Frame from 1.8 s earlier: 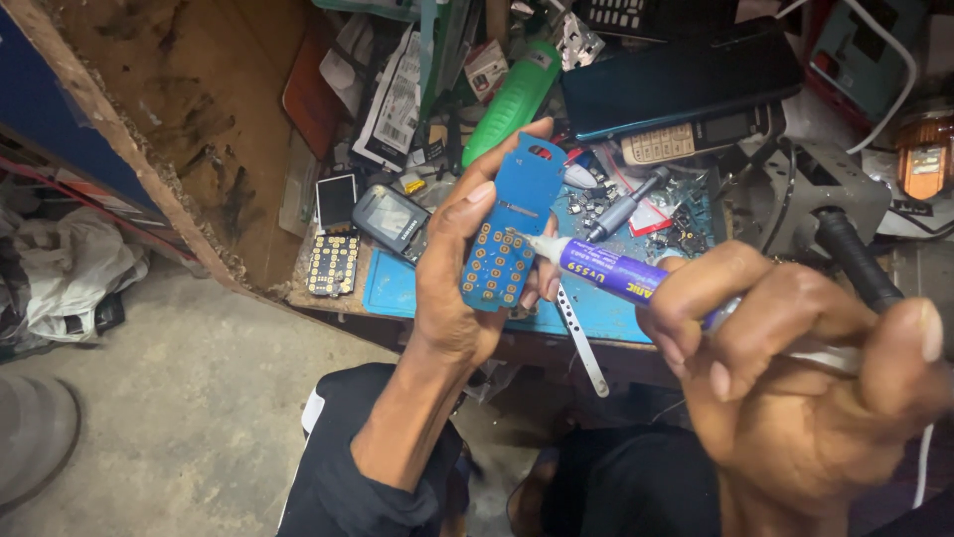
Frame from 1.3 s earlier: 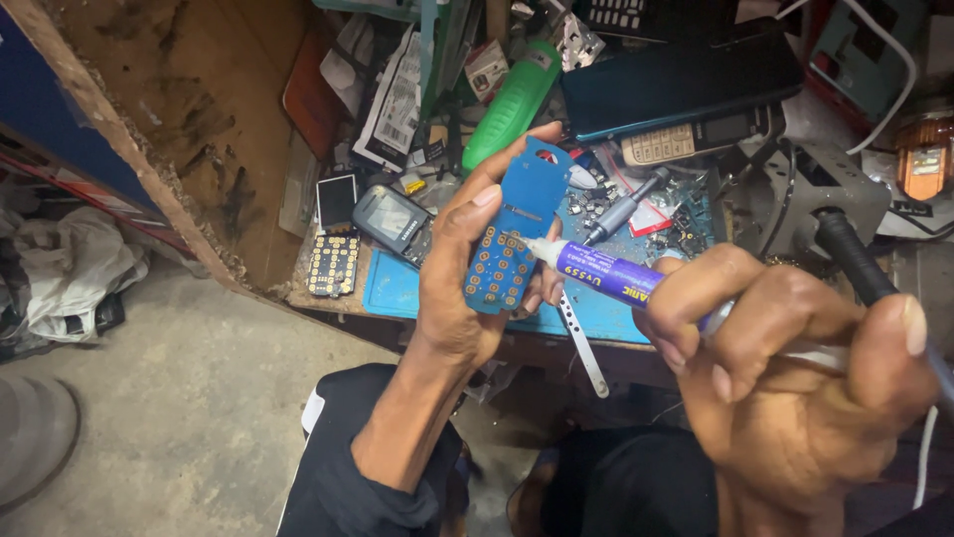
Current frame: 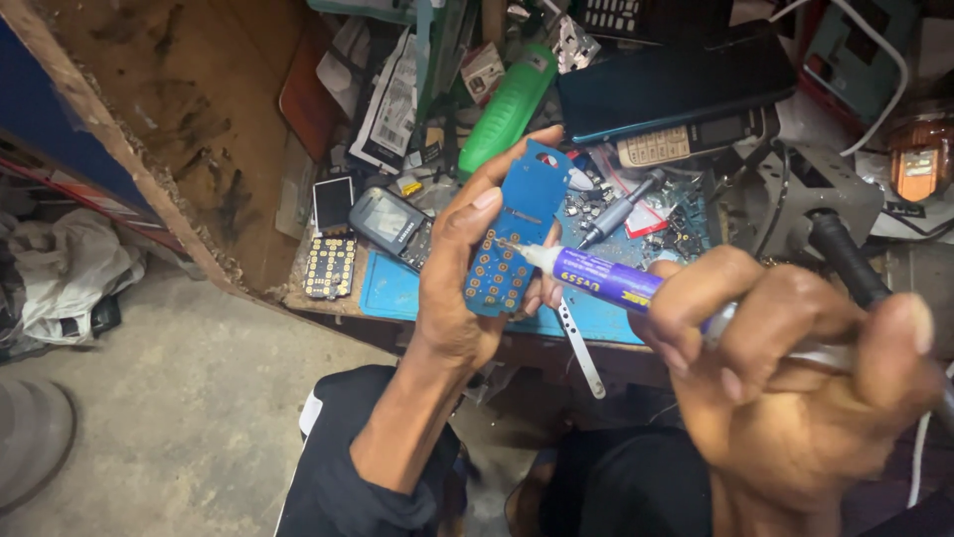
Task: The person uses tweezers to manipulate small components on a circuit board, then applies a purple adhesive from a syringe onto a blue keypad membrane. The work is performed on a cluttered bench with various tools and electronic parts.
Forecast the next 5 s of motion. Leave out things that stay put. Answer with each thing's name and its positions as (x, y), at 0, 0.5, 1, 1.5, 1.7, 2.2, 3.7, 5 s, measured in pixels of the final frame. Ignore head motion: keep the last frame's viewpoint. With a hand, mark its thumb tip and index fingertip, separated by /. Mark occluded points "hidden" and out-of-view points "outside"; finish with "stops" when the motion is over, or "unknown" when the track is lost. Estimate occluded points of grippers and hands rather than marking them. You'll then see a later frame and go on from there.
blue phone keypad circuit board: (516, 230) (513, 227) (511, 225) (508, 223) (510, 223) (508, 224) (505, 224) (484, 206)
purple-labelled paste syringe: (653, 294) (635, 318) (620, 329) (620, 327) (618, 328) (618, 326) (642, 323) (739, 185)
left hand: (485, 188)/(550, 133) (479, 185)/(539, 129) (474, 189)/(538, 131) (475, 185)/(539, 128) (474, 188)/(538, 130) (473, 184)/(538, 126) (470, 188)/(526, 129) (442, 171)/(489, 110)
right hand: (935, 312)/(743, 402) (885, 310)/(731, 410) (851, 325)/(719, 419) (841, 314)/(725, 415) (839, 313)/(727, 413) (838, 313)/(714, 412) (889, 312)/(763, 418) (782, 276)/(759, 219)

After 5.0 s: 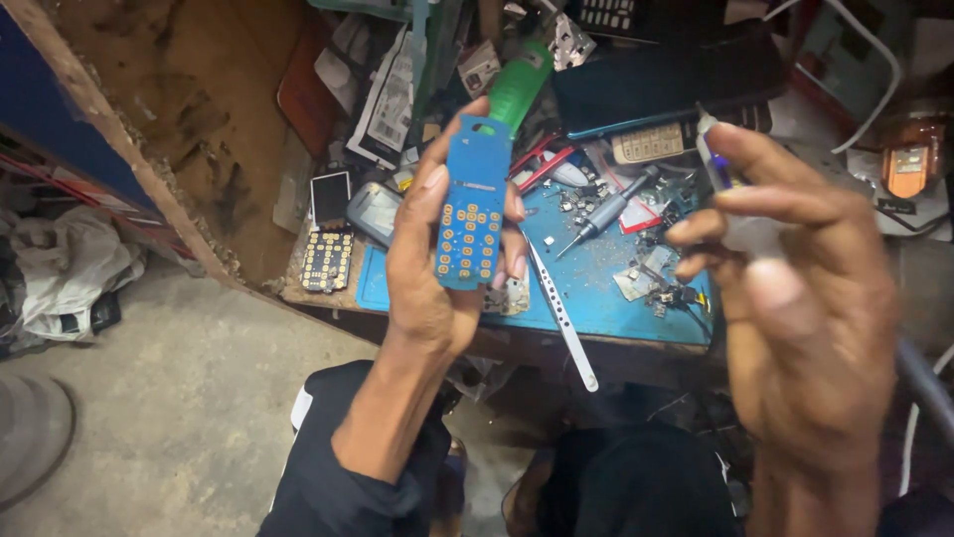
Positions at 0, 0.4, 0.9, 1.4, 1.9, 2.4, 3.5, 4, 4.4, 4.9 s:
blue phone keypad circuit board: (473, 204) (471, 197) (488, 196) (493, 197) (495, 196) (479, 190) (478, 188) (475, 188) (471, 186) (465, 187)
purple-labelled paste syringe: (721, 182) (683, 184) (642, 183) (634, 198) (622, 202) (597, 197) (590, 220) (595, 172) (594, 187) (582, 199)
left hand: (430, 169)/(478, 109) (424, 168)/(472, 113) (437, 172)/(486, 126) (441, 173)/(496, 140) (441, 171)/(498, 146) (428, 164)/(484, 141) (428, 164)/(481, 138) (422, 162)/(480, 139) (419, 163)/(473, 137) (415, 166)/(466, 139)
right hand: (762, 271)/(742, 215) (620, 290)/(607, 237) (605, 282)/(573, 239) (584, 305)/(575, 247) (632, 276)/(602, 236) (617, 276)/(575, 238) (620, 252)/(625, 232) (641, 211)/(639, 179) (629, 223)/(633, 185) (622, 242)/(647, 190)

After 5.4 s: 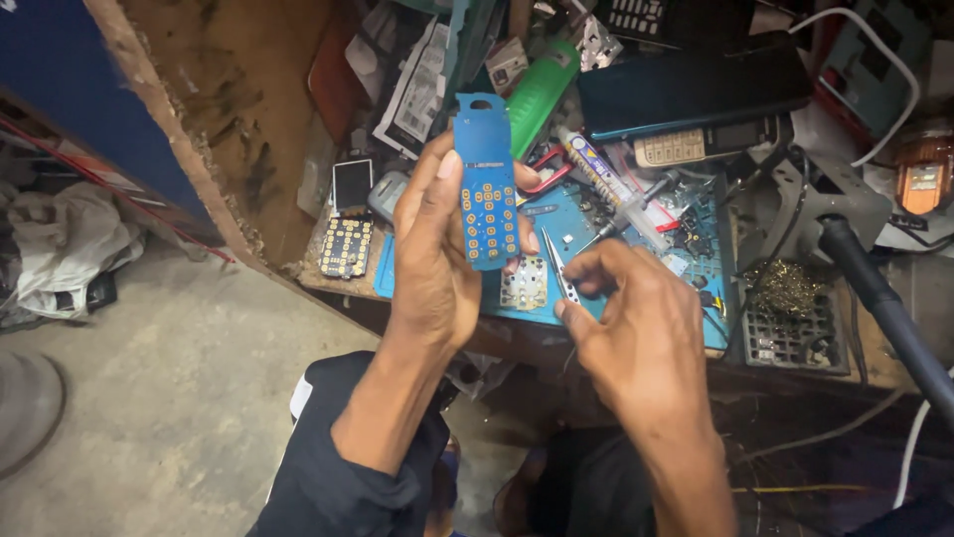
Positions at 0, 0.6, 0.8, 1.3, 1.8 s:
perforated silver tweezers: (571, 294) (597, 267) (613, 289) (615, 317) (603, 317)
right hand: (561, 308)/(574, 274) (600, 291)/(609, 250) (611, 302)/(612, 263) (603, 312)/(617, 298) (591, 312)/(602, 300)

